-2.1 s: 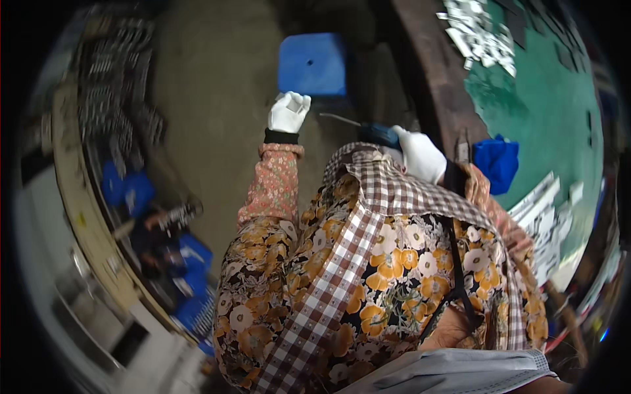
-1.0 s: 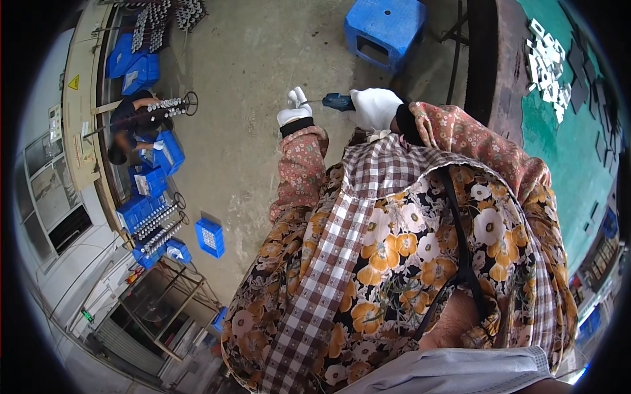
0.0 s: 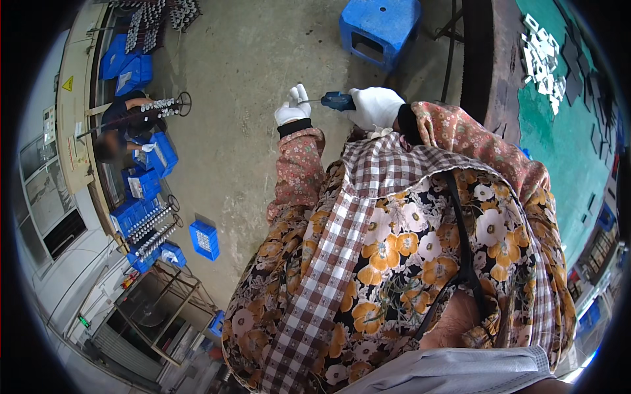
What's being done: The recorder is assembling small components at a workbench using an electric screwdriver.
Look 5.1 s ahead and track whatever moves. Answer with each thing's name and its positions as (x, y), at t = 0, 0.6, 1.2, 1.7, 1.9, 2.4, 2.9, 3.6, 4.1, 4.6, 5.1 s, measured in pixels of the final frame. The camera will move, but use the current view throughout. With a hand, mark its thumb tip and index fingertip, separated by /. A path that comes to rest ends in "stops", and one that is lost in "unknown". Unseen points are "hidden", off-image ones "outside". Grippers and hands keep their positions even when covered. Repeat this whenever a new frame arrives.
small silver metal block with holes: (294, 99) (294, 105) (293, 113) (295, 117) (294, 120) (296, 119) (293, 120) (291, 118) stops
left hand: (279, 107)/(282, 100) (299, 103)/(297, 105) (300, 111)/(295, 108) (300, 118)/(295, 115) (300, 119)/(295, 117) (302, 119)/(298, 117) (301, 120)/(296, 119) (299, 117)/(294, 114) stops

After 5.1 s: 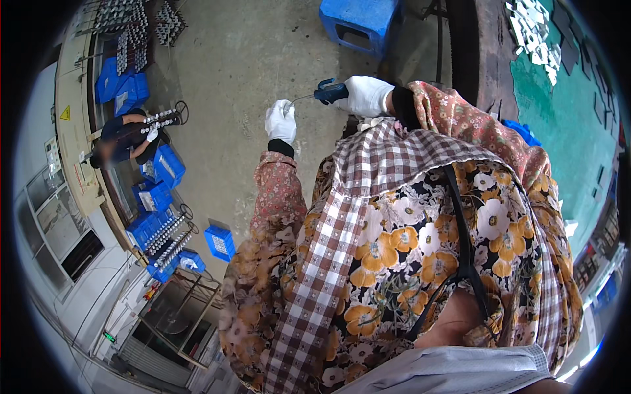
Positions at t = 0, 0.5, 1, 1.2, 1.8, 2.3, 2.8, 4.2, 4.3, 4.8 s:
blue air blow gun with metal nozzle: (331, 93) (333, 90) (336, 86) (337, 83) (354, 72) (354, 75) (363, 66) (393, 70) (387, 70) (384, 76)
small silver metal block with holes: (285, 108) (286, 108) (281, 94) (279, 97) (283, 87) (286, 88) (291, 72) (298, 56) (289, 51) (287, 53)
left hand: (292, 108)/(288, 105) (293, 106)/(289, 104) (280, 86)/(288, 92) (263, 80)/(288, 83) (274, 67)/(281, 75) (275, 67)/(284, 75) (279, 57)/(307, 58) (294, 41)/(312, 38) (295, 44)/(301, 34) (282, 40)/(280, 38)

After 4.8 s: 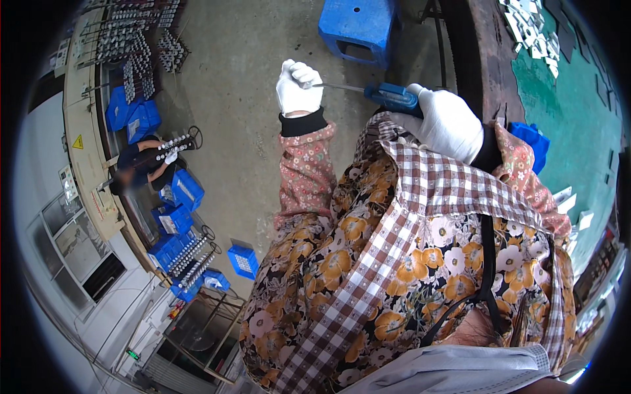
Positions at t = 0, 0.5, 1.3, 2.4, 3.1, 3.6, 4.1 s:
blue air blow gun with metal nozzle: (392, 98) (394, 86) (440, 95) (469, 134) (455, 137) (458, 143) (461, 151)
small silver metal block with holes: (297, 79) (313, 59) (357, 18) (423, 40) (418, 47) (440, 39) (443, 45)
left hand: (290, 66)/(288, 65) (304, 49)/(302, 49) outside (437, 19)/(434, 26) (430, 23)/(430, 31) (447, 22)/(453, 47) (454, 31)/(456, 56)
right hand: (397, 116)/(407, 102) (399, 105)/(418, 96) (434, 112)/(453, 111) (459, 148)/(473, 154) (446, 152)/(460, 158) (446, 157)/(462, 165) (449, 162)/(463, 171)

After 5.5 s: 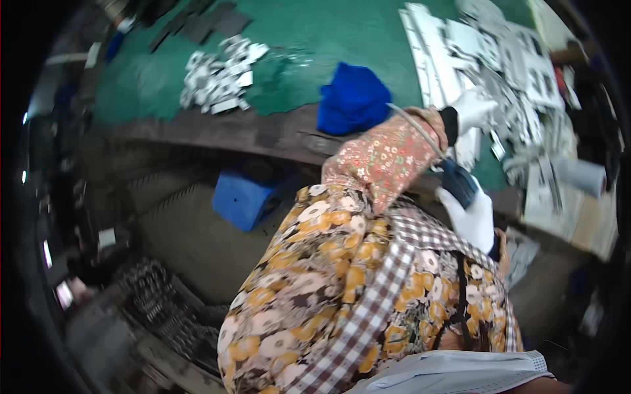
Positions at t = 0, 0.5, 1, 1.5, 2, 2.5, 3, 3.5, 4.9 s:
blue air blow gun with metal nozzle: (456, 181) (422, 157) (363, 153) (270, 246) (279, 271) (282, 249) (303, 274) (313, 269) (325, 246)
small silver metal piece: (226, 105) (226, 105) (272, 73) (255, 252) hidden hidden hidden hidden (313, 273)
left hand: (509, 125)/(508, 123) (254, 82)/(251, 86) (257, 87)/(256, 84) (240, 236)/(250, 238) (267, 231)/(281, 232) (268, 233)/(282, 235) (293, 245)/(304, 247) (301, 246)/(307, 249) (312, 252)/(318, 263)
right hand: (457, 195)/(466, 182) (415, 170)/(424, 158) (361, 171)/(374, 162) (292, 244)/(292, 237) (297, 260)/(297, 255) (291, 255)/(292, 248) (311, 266)/(312, 257) (319, 261)/(321, 252) (344, 248)/(346, 235)

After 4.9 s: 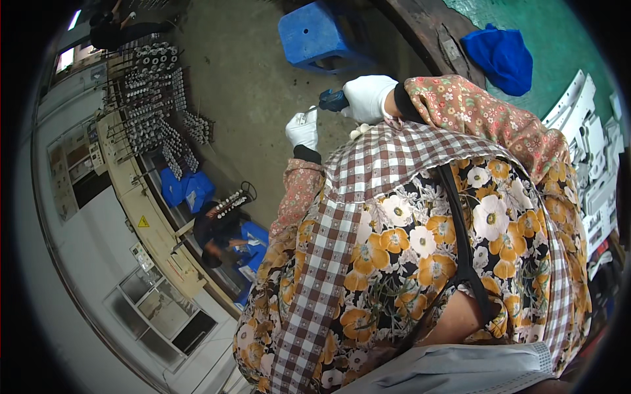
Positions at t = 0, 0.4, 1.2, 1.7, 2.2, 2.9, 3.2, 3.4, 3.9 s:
small silver metal piece: (303, 118) (303, 118) (302, 115) (302, 109) (282, 109) (287, 109) (286, 107) (285, 105) (283, 100)
left hand: (313, 108)/(310, 122) (313, 108)/(309, 120) (315, 105)/(310, 117) (299, 99)/(304, 111) (270, 109)/(271, 111) (276, 109)/(274, 107) (275, 107)/(275, 104) (273, 104)/(273, 101) (271, 98)/(272, 96)
right hand: (349, 114)/(358, 107) (349, 115)/(358, 108) (350, 114)/(358, 106) (348, 110)/(357, 101) (358, 104)/(361, 96) (360, 103)/(356, 93) (357, 104)/(355, 95) (355, 104)/(355, 94) (359, 97)/(361, 89)

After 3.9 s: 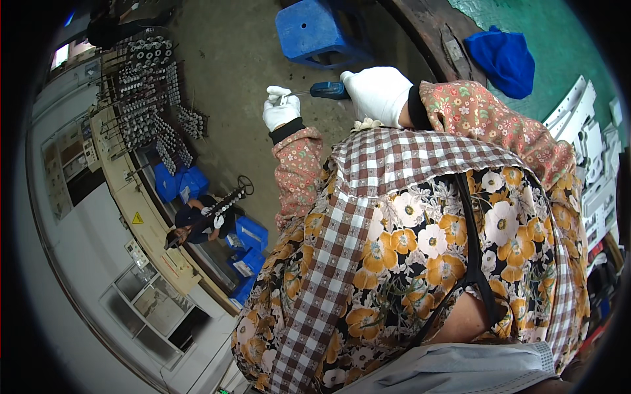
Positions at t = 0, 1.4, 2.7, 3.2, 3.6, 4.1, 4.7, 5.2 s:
blue cloth: (503, 60) (441, 30) (517, 58) (551, 211) (517, 279) (512, 275) (548, 130) (523, 68)
bunch of flat silver metal bars: hidden hidden hidden hidden (560, 191) (551, 194) (506, 86) (488, 86)
left hand: (266, 97)/(267, 95) (463, 40)/(473, 52) (503, 103)/(518, 81) (474, 60)/(475, 45) (555, 153)/(561, 168) (551, 190)/(558, 199) (511, 111)/(523, 95) (499, 113)/(511, 99)
right hand: (356, 100)/(358, 91) (462, 44)/(466, 30) (521, 79)/(527, 76) (540, 219)/(549, 211) (518, 281)/(524, 275) (514, 287)/(520, 271) (556, 147)/(546, 122) (522, 82)/(523, 74)

